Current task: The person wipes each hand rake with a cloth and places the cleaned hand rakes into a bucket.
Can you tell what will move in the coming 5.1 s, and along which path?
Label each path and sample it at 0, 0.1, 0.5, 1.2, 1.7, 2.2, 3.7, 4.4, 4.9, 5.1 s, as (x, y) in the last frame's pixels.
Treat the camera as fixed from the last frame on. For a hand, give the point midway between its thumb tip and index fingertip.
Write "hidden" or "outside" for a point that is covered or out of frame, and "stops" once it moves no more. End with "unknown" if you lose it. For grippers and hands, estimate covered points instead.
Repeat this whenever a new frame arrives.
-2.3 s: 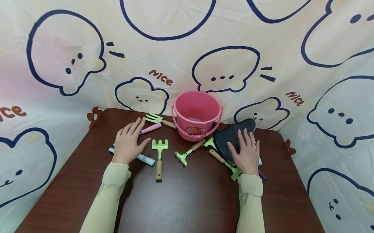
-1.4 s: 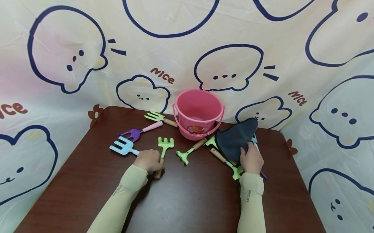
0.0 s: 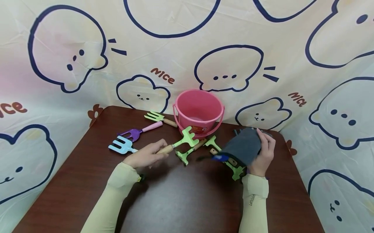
green hand rake with wooden handle: (176, 144) (178, 143) (183, 145) (183, 145) (184, 141) (192, 143) (196, 146) (196, 143) (199, 147) (198, 147)
dark gray and blue cloth: (241, 148) (236, 149) (227, 156) (222, 158) (228, 156) (208, 151) (205, 160) (205, 153) stops
left hand: (164, 155) (166, 153) (171, 155) (172, 154) (174, 151) (183, 153) (185, 156) stops
right hand: (246, 135) (247, 136) (238, 140) (227, 139) (237, 137) (217, 135) (210, 143) (211, 135) (210, 140) (210, 140)

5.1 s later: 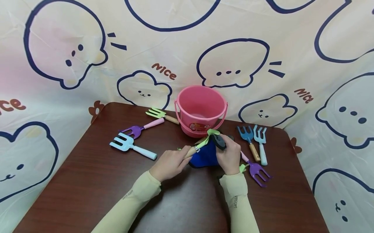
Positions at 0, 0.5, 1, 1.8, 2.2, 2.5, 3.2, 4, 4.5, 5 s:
green hand rake with wooden handle: (200, 145) (195, 143) (200, 150) (201, 150) (190, 135) (192, 139) (201, 150) (196, 141) (195, 143) (199, 143)
dark gray and blue cloth: (207, 154) (221, 148) (209, 159) (210, 160) (228, 154) (223, 152) (213, 159) (216, 148) (211, 143) (214, 154)
left hand: (188, 156) (183, 152) (187, 157) (186, 157) (178, 144) (182, 147) (187, 152) (183, 146) (185, 148) (186, 147)
right hand: (212, 138) (230, 131) (210, 141) (213, 140) (241, 136) (230, 135) (214, 137) (217, 133) (202, 133) (221, 130)

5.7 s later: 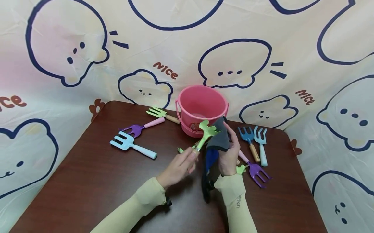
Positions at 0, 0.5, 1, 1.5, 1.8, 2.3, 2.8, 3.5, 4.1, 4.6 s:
green hand rake with wooden handle: (201, 143) (202, 148) (200, 142) (203, 149) (201, 141) (194, 145) (190, 142) (186, 144) (185, 145) (183, 139)
dark gray and blue cloth: (214, 150) (213, 151) (218, 147) (207, 151) (204, 150) (200, 150) (196, 150) (194, 154) (195, 156) (205, 162)
left hand: (192, 158) (194, 159) (192, 156) (199, 165) (194, 157) (186, 149) (180, 144) (175, 138) (166, 133) (160, 129)
right hand: (218, 128) (217, 135) (227, 132) (204, 135) (198, 138) (190, 145) (185, 145) (183, 152) (185, 152) (194, 151)

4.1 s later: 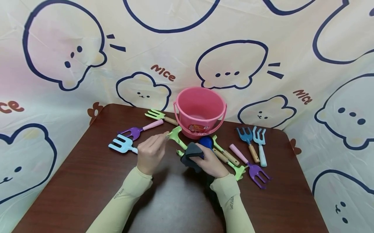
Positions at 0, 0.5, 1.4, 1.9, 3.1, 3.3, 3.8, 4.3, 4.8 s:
green hand rake with wooden handle: (183, 146) (181, 141) (173, 122) (190, 98) (189, 112) stops
dark gray and blue cloth: (194, 157) (204, 163) (216, 163) (216, 163) (216, 164) (216, 164) stops
left hand: (164, 135) (159, 131) (150, 117) (172, 94) (184, 107) (185, 106) (175, 97) (155, 132) (133, 152)
right hand: (184, 154) (192, 152) (212, 146) (212, 146) (212, 148) (212, 148) (212, 149) (217, 148) (217, 148)

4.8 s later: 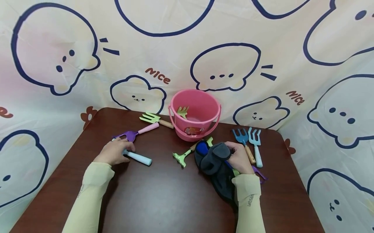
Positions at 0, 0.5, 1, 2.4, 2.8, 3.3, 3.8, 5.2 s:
dark gray and blue cloth: (216, 166) (216, 166) (216, 160) (193, 161) (193, 160) (197, 159) (200, 158) (199, 156)
light blue hand rake: (126, 152) (136, 143) (134, 130) (177, 156) (180, 156) (177, 155) (172, 148) (170, 149)
purple hand rake with pink handle: (137, 133) (142, 133) (159, 139) stops
left hand: (128, 156) (138, 144) (129, 125) (169, 157) (170, 156) (167, 155) (165, 148) (166, 151)
right hand: (214, 150) (215, 150) (218, 141) (183, 156) (188, 156) (191, 153) (194, 145) (188, 148)

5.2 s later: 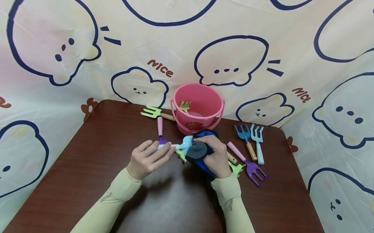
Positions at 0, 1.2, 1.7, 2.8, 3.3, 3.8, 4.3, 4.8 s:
dark gray and blue cloth: (201, 153) (207, 165) (212, 159) (203, 161) (209, 162) (213, 157) (199, 157) (199, 161)
light blue hand rake: (176, 147) (176, 144) (176, 147) (174, 148) (175, 149) (173, 142) (192, 158) (192, 157)
left hand: (168, 147) (165, 141) (169, 143) (162, 141) (165, 146) (167, 144) (187, 167) (187, 166)
right hand: (191, 144) (205, 135) (205, 136) (193, 152) (200, 150) (215, 135) (205, 131) (200, 135)

